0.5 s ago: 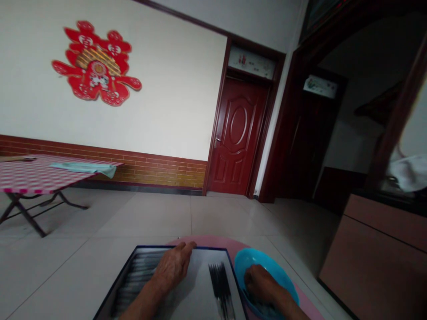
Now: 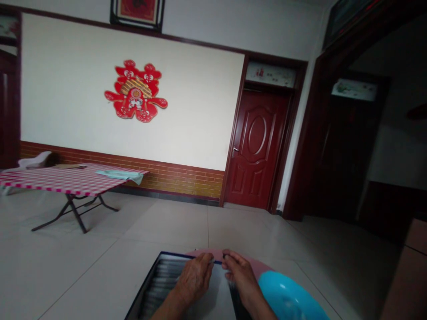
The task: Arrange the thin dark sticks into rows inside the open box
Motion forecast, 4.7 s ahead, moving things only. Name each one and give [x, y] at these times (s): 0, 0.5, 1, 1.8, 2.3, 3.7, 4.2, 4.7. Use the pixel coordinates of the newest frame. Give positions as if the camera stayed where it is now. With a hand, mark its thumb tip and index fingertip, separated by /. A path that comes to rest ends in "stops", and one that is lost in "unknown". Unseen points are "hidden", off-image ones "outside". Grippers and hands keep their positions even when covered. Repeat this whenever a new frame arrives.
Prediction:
small dark pen tip: [224, 256] [215, 263] [216, 264] hidden hidden hidden hidden hidden
left hand: [209, 265]/[214, 262] [210, 268]/[214, 266] [211, 269]/[215, 267] [210, 265]/[215, 264] [210, 269]/[215, 266] [210, 273]/[215, 270] [210, 273]/[215, 271] [212, 274]/[215, 274]
right hand: [226, 256]/[223, 253] [218, 263]/[216, 259] [216, 264]/[215, 260] [218, 261]/[216, 268] [222, 260]/[217, 268] [219, 263]/[215, 271] [220, 263]/[216, 275] [219, 261]/[217, 282]

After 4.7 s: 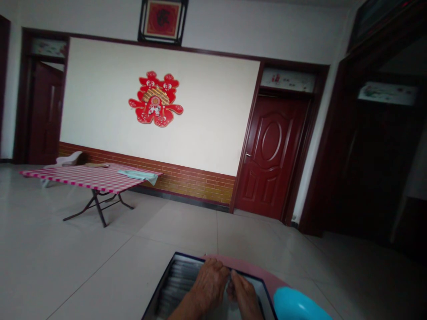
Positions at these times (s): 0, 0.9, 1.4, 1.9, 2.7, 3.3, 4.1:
clear plastic pen: [229, 275] [216, 262] [221, 256] [225, 274] [225, 270] [226, 278] [224, 283]
small clear pen cap: hidden hidden hidden hidden [235, 272] [230, 279] hidden
left hand: [226, 280]/[228, 282] [222, 259]/[220, 252] [216, 261]/[220, 253] [220, 278]/[223, 275] [220, 280]/[227, 276] [220, 286]/[226, 283] [222, 286]/[222, 294]
right hand: [234, 269]/[231, 289] [214, 283]/[207, 302] [249, 263]/[242, 263] unknown

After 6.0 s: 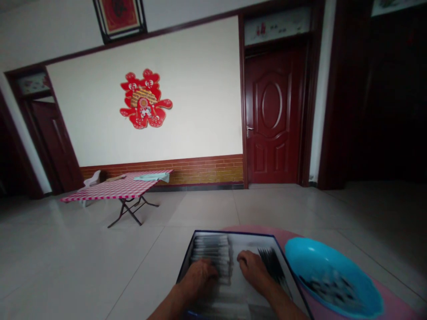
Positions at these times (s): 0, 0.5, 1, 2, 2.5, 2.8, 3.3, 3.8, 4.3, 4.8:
thin dark pen refill: hidden hidden hidden hidden hidden hidden [244, 234] [250, 242] [248, 244] [246, 238]
left hand: [212, 279]/[216, 284] [208, 276]/[211, 278] [209, 279]/[212, 281] [229, 245]/[232, 237] [225, 241]/[226, 234] [224, 243]/[227, 236] [229, 246]/[233, 238] [233, 249]/[236, 248] [237, 251]/[242, 249] [238, 239]/[241, 243]

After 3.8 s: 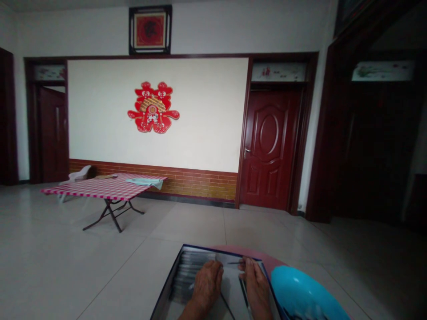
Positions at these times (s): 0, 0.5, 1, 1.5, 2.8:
clear plastic pen barrel: [218, 260] [218, 261] [230, 259] [228, 256] [229, 254]
left hand: [219, 269]/[222, 269] [223, 272]/[228, 271] [225, 258]/[227, 264] [223, 261]/[230, 252] [226, 256]/[230, 254]
right hand: [249, 260]/[241, 261] [239, 259]/[234, 265] [239, 251]/[238, 252] [232, 253]/[226, 258] unknown

